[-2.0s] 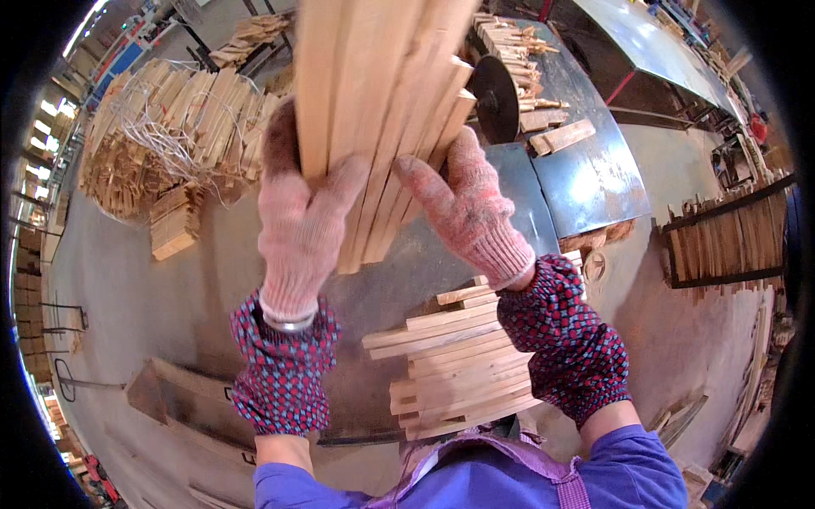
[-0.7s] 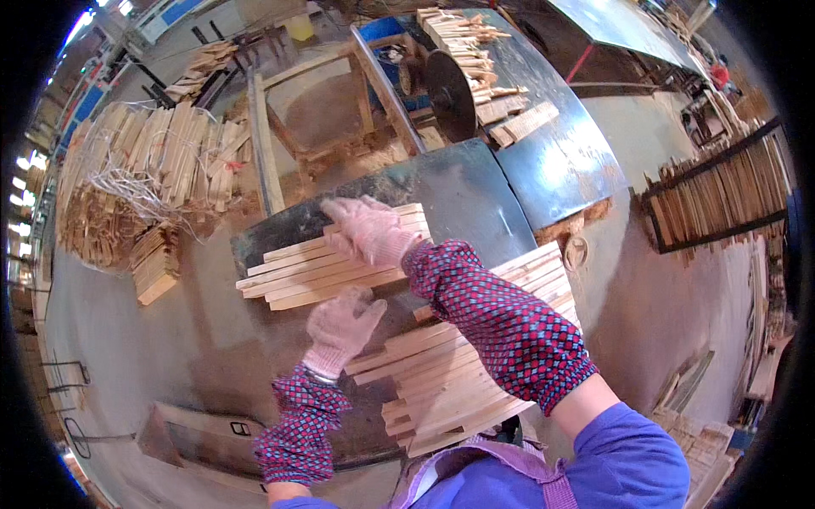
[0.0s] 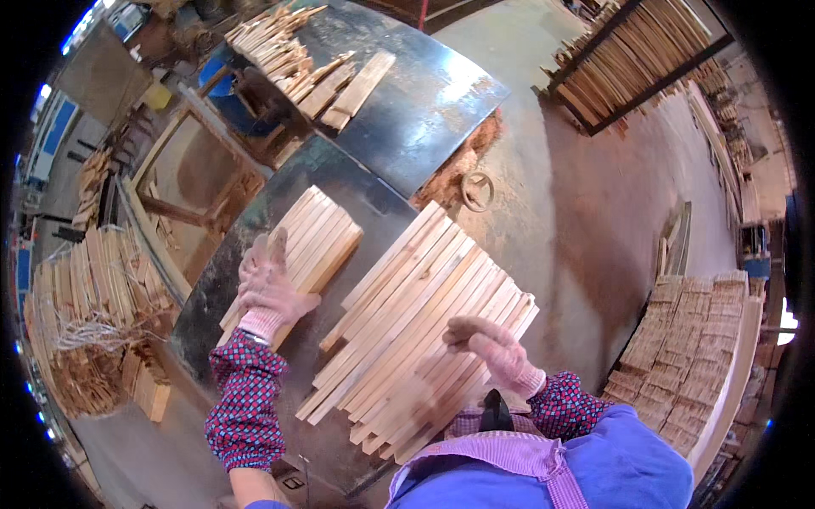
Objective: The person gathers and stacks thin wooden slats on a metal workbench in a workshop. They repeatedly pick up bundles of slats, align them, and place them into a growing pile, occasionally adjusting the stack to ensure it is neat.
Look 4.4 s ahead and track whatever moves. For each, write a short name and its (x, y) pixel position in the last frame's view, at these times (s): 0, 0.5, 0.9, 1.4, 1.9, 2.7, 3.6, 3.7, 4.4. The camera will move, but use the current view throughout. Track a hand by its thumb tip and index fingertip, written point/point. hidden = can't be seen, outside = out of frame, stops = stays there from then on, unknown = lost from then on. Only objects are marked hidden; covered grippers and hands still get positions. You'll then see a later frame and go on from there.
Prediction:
bundle of short wooden slats: (298, 258) (346, 227) (350, 224) (338, 231) (304, 256) (305, 288) (325, 232) stops
dark metal sliding saw table: (325, 312) (325, 312) (325, 312) (325, 312) (325, 312) (325, 312) (325, 312) (325, 312) (334, 289)
left hand: (310, 301)/(278, 229) (356, 265)/(333, 190) (356, 264)/(333, 189) (361, 228)/(317, 201) (263, 250)/(244, 241) (293, 294)/(272, 277) (310, 216)/(294, 218) stops
right hand: (474, 340)/(453, 324) (487, 357)/(469, 337) (497, 348)/(476, 330) (529, 312)/(510, 297) (538, 136)/(526, 132) (465, 86)/(461, 97) (495, 375)/(488, 377) (485, 373)/(481, 373) (466, 363)/(470, 367)

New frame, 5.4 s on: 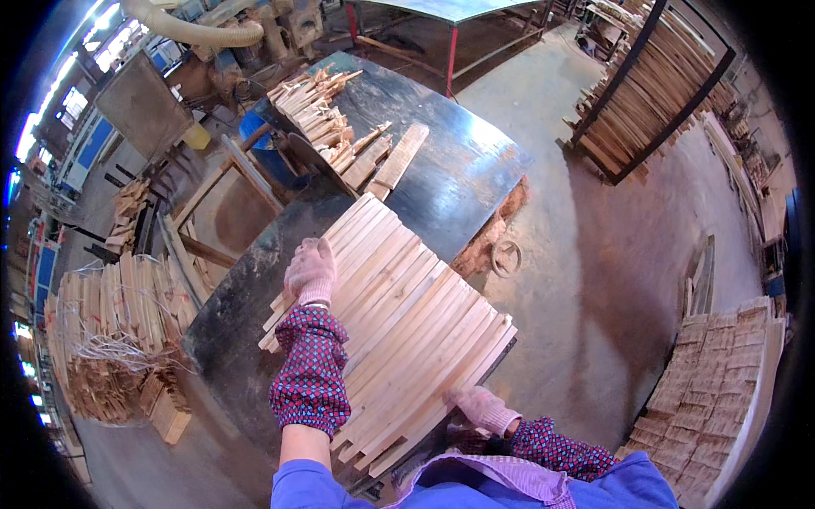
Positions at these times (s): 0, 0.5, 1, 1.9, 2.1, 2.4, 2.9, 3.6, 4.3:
bundle of short wooden slats: (334, 263) (310, 241) (298, 226) (276, 210) (283, 212) (293, 228) (312, 257) stops
dark metal sliding saw table: (337, 324) (308, 299) (293, 276) (272, 252) (277, 253) (291, 275) (319, 307) stops
left hand: (322, 239)/(310, 248) (301, 215)/(290, 224) (290, 200)/(281, 208) (269, 184)/(261, 190) (271, 186)/(264, 196) (285, 203)/(276, 214) (307, 232)/(295, 243) (311, 229)/(301, 236) (313, 227)/(302, 236)
right hand: (452, 404)/(449, 397) (416, 374)/(419, 368) (395, 346)/(402, 358) (350, 316)/(370, 339) (353, 334)/(373, 348) (392, 368)/(392, 369) (426, 400)/(425, 400) stops

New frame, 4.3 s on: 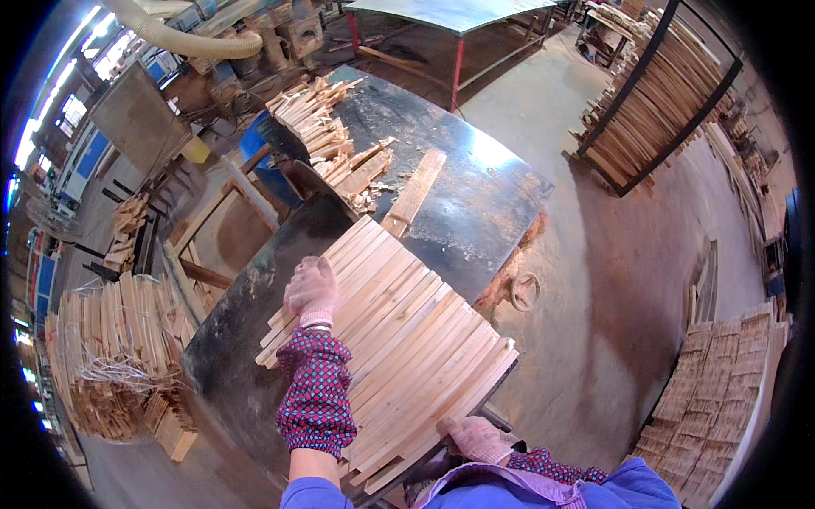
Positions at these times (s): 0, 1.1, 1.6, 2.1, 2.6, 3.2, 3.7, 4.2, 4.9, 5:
bundle of short wooden slats: (326, 285) (321, 281) (300, 257) (266, 224) (252, 191) (247, 202) (267, 242) stops
dark metal sliding saw table: (334, 344) (329, 338) (305, 311) (272, 274) (248, 229) (247, 241) (253, 268) (260, 276) (279, 301) (281, 301)
left hand: (323, 259)/(311, 267) (316, 252)/(305, 263) (296, 228)/(285, 238) (266, 194)/(259, 201) (243, 167)/(238, 170) (244, 181)/(237, 173) (263, 285)/(242, 265) (276, 292)/(251, 271) (299, 312)/(279, 289) (301, 312)/(280, 290)
right hand: (448, 431)/(444, 429) (439, 414)/(443, 416) (411, 396)/(413, 390) (367, 353)/(365, 339) (301, 281)/(315, 297) (318, 302)/(342, 319) (343, 321)/(364, 337) (345, 331)/(367, 350) (389, 357)/(394, 368) (390, 361)/(392, 363)

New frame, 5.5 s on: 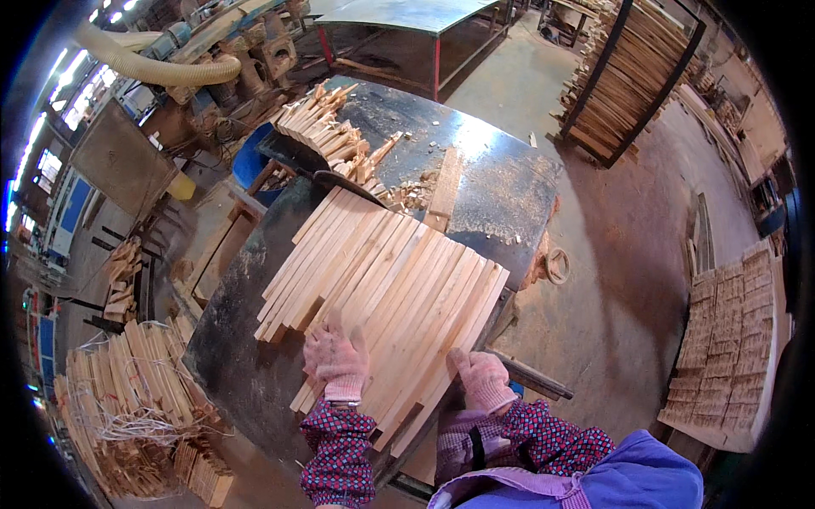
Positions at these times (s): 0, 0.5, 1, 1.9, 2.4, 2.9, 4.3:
dark metal sliding saw table: (330, 324) (327, 319) (320, 319) (274, 281) (250, 260) (246, 254) (413, 371)
left hand: (356, 330)/(331, 311) (351, 319)/(331, 303) (350, 316)/(329, 298) (288, 274)/(272, 257) (263, 247)/(248, 232) (254, 245)/(241, 231) (420, 390)/(397, 374)
right hand: (458, 366)/(456, 357) (445, 346)/(457, 358) (431, 358)/(446, 374) (359, 315)/(382, 327) (319, 282)/(340, 297) (308, 272)/(331, 299) (518, 428)/(519, 431)

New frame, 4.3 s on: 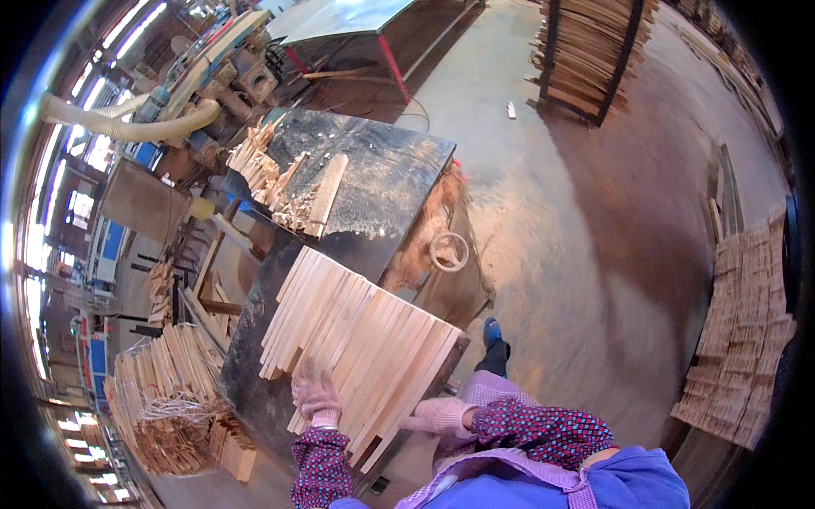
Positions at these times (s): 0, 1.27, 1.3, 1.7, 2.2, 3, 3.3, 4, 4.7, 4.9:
dark metal sliding saw table: (321, 356) (341, 390) stops
pair of long pale wooden slats: hidden hidden hidden (362, 376) (362, 376) (338, 401) (263, 428) (276, 463) stops
long wooden slat: hidden hidden hidden hidden hidden (381, 435) (381, 435) (381, 435) (394, 423) (360, 444)
left hand: (327, 373)/(307, 358) (405, 391)/(376, 398) (403, 385)/(373, 391) (434, 379)/(405, 392) (408, 393)/(372, 388) (323, 465)/(301, 453) (322, 495)/(304, 497) (391, 482)/(352, 453) (366, 469)/(354, 455) (333, 489)/(320, 476)
right hand: (401, 423)/(422, 427) (429, 157)/(430, 163) (431, 158)/(431, 161) (456, 160)/(457, 166) (502, 235)/(501, 242) (438, 362)/(431, 357) (415, 415)/(410, 410) (425, 472)/(421, 462) (410, 483)/(408, 474) (413, 479)/(409, 473)

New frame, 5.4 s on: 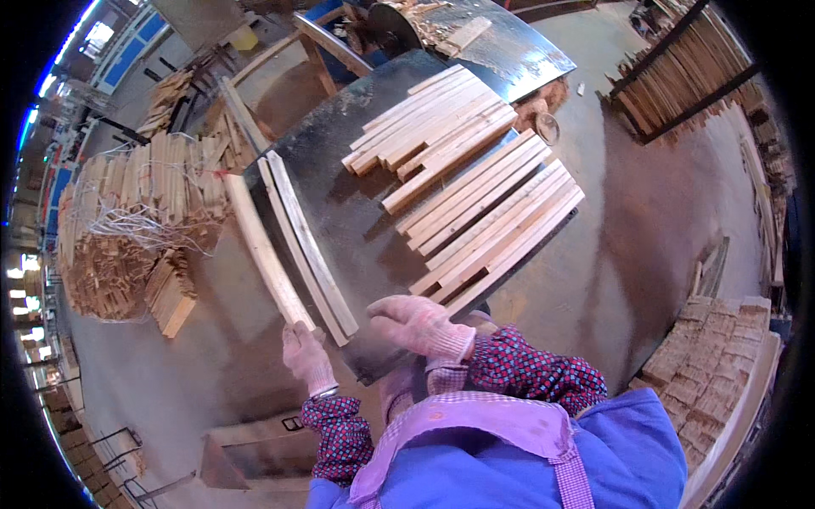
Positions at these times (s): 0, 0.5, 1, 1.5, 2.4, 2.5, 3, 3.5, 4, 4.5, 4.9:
bunch of medium wooden slats: (474, 191) (474, 191) (474, 191) (474, 191) (474, 191) (474, 191) (474, 191) (474, 191) (474, 191) (498, 196) (489, 195)
long wooden slat: (267, 255) (292, 241) stops
long wooden slat: (490, 229) (490, 229) (490, 227) (262, 251) (276, 253) (274, 252) (274, 241) (280, 233) stops
long reddish wooden slat: (500, 242) (500, 242) (500, 242) (504, 241) (488, 238) (475, 213) (316, 219) (320, 211) stops
medium wooden slat: (448, 162) (448, 162) (448, 162) (448, 162) (448, 162) (448, 162) (448, 162) (448, 162) (456, 157) (488, 132) (488, 132)
left hand: (295, 323)/(293, 320) (374, 308)/(355, 284) (408, 301)/(397, 274) (296, 321)/(295, 316) (322, 322)/(309, 326) (319, 318)/(306, 320) (309, 307)/(307, 303) (343, 300)/(292, 292) (402, 214)/(385, 193) (473, 271)/(453, 198) (452, 272)/(445, 196)
right hand: (379, 324)/(372, 312) (450, 332)/(446, 325) (470, 310)/(462, 305) (450, 309)/(443, 287) (428, 306)/(419, 296) (398, 292)/(391, 305) (344, 287)/(334, 283) (370, 305)/(365, 273) (491, 294)/(511, 273) (493, 271)/(526, 257) (502, 274)/(524, 258)

